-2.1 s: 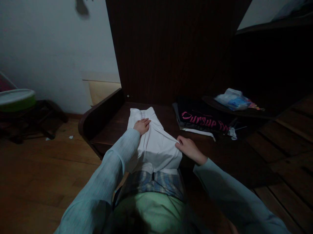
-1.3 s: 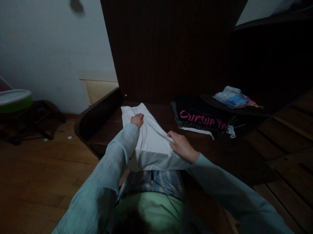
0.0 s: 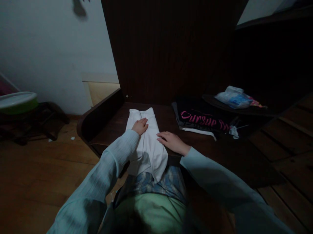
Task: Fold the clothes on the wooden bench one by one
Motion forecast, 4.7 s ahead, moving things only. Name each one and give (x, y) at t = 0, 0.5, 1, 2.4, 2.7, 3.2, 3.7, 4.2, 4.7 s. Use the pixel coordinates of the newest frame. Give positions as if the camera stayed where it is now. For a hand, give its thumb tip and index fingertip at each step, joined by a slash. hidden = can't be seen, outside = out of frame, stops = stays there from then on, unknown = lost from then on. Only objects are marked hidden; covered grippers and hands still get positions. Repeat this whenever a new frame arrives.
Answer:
white shirt: (148, 141) (149, 143) (154, 146) (154, 146) (153, 146) (154, 146) (154, 145) (154, 146) (152, 139)
left hand: (147, 125)/(148, 120) (152, 128)/(151, 122) (154, 130)/(154, 123) (152, 130)/(150, 129) (149, 129)/(148, 130) (150, 124)/(148, 125) (151, 123)/(150, 124) (157, 133)/(155, 126) (154, 123)/(153, 117)
right hand: (158, 140)/(155, 137) (154, 137)/(154, 131) (157, 120)/(157, 119) (153, 119)/(150, 119) (157, 117)/(156, 116) (155, 119)/(156, 120) (154, 118)/(154, 119) (157, 118)/(154, 117) (144, 138)/(146, 130)

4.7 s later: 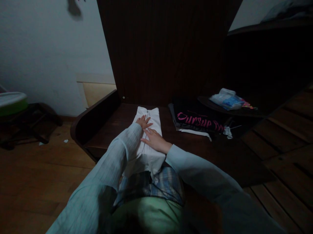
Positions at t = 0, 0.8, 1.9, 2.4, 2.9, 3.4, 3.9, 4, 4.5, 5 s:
white shirt: (149, 140) (149, 136) (148, 131) (151, 131) (152, 130) (152, 130) stops
left hand: (151, 124)/(150, 118) (142, 128)/(139, 130) (137, 131)/(137, 126) (133, 142)/(128, 141) (153, 143)/(151, 142) (144, 156)/(142, 157) (140, 162)/(133, 163) (140, 159)/(134, 160) (140, 147)/(141, 143) (158, 144)/(157, 143)
right hand: (141, 139)/(143, 131) (147, 120)/(148, 114) (159, 136)/(156, 129) (163, 148)/(158, 139) (162, 147)/(158, 139) (161, 146)/(158, 147) (161, 150)/(157, 150) (163, 147)/(159, 146) (162, 145)/(159, 136) (148, 122)/(145, 120)

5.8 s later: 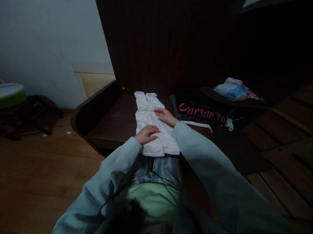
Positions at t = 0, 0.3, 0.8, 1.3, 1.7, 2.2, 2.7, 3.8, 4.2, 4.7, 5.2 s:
white shirt: (154, 124) (153, 124) (150, 117) stops
left hand: (158, 138)/(160, 133) (153, 132)/(149, 122) (152, 123)/(148, 113) (141, 142)/(144, 131) (138, 138)/(143, 134) (142, 138)/(144, 135) (147, 136)/(143, 129) (130, 134)/(126, 131) (131, 143)/(136, 139) (151, 133)/(153, 134) (152, 136)/(156, 134)
right hand: (155, 114)/(153, 112) (164, 133)/(162, 124) (159, 121)/(158, 114) (168, 138)/(163, 133) (166, 139)/(161, 133) (157, 133)/(156, 135) (149, 126)/(147, 127) (149, 136)/(152, 133) (149, 140)/(149, 135) (158, 141)/(157, 140) (155, 140)/(152, 140)

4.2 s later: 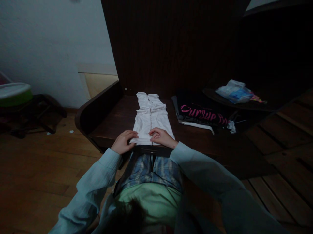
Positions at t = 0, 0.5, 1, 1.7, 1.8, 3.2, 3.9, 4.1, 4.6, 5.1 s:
left hand: (133, 143)/(138, 139) (153, 134)/(155, 134) (154, 137)/(157, 134) (155, 136)/(156, 137) (155, 138)/(156, 139) (158, 133)/(158, 132) (153, 126)/(155, 123) (153, 126)/(154, 123) (149, 127)/(155, 125) (154, 126)/(155, 122)
right hand: (151, 141)/(150, 135) (159, 142)/(159, 140) (157, 141)/(154, 140) (174, 145)/(170, 145) (172, 146)/(170, 146) (154, 116)/(155, 120) (163, 126)/(161, 124) (168, 145)/(166, 139) (158, 147)/(155, 144) (157, 150)/(153, 146)

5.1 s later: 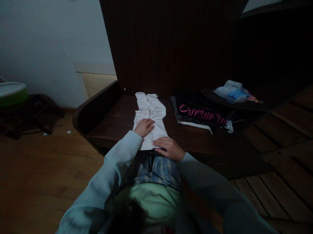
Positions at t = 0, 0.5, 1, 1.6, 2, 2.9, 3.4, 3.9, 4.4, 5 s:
left hand: (153, 126)/(154, 122) (153, 127)/(155, 123) (156, 138)/(158, 131) (158, 143)/(161, 140) (158, 145)/(161, 142) (157, 147)/(161, 143) (153, 127)/(154, 122) (151, 132)/(149, 128) (152, 121)/(148, 114) (146, 118)/(147, 115)
right hand: (156, 150)/(152, 146) (172, 146)/(168, 144) (175, 133)/(173, 136) (152, 115)/(155, 115) (152, 115)/(153, 115) (152, 110)/(152, 111) (148, 118)/(149, 112) (147, 117)/(149, 111) (155, 110)/(152, 108) (148, 124)/(148, 117)

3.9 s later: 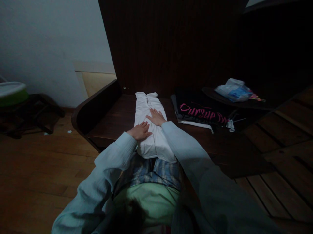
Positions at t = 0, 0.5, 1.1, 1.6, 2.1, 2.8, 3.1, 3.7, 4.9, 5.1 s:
left hand: (151, 132)/(149, 127) (152, 120)/(148, 113) (146, 117)/(147, 114) (152, 123)/(150, 114) (150, 128)/(150, 120) (150, 131)/(151, 125) (150, 130)/(152, 127) (144, 129)/(148, 132) (150, 121)/(151, 118) (149, 123)/(151, 119)
right hand: (147, 116)/(149, 110) (155, 109)/(152, 107) (148, 123)/(148, 116) (156, 119)/(155, 112) (155, 116)/(153, 116) (150, 114)/(150, 114) (150, 114)/(150, 114) (148, 115)/(149, 115) (151, 122)/(155, 124) (153, 125)/(155, 126)

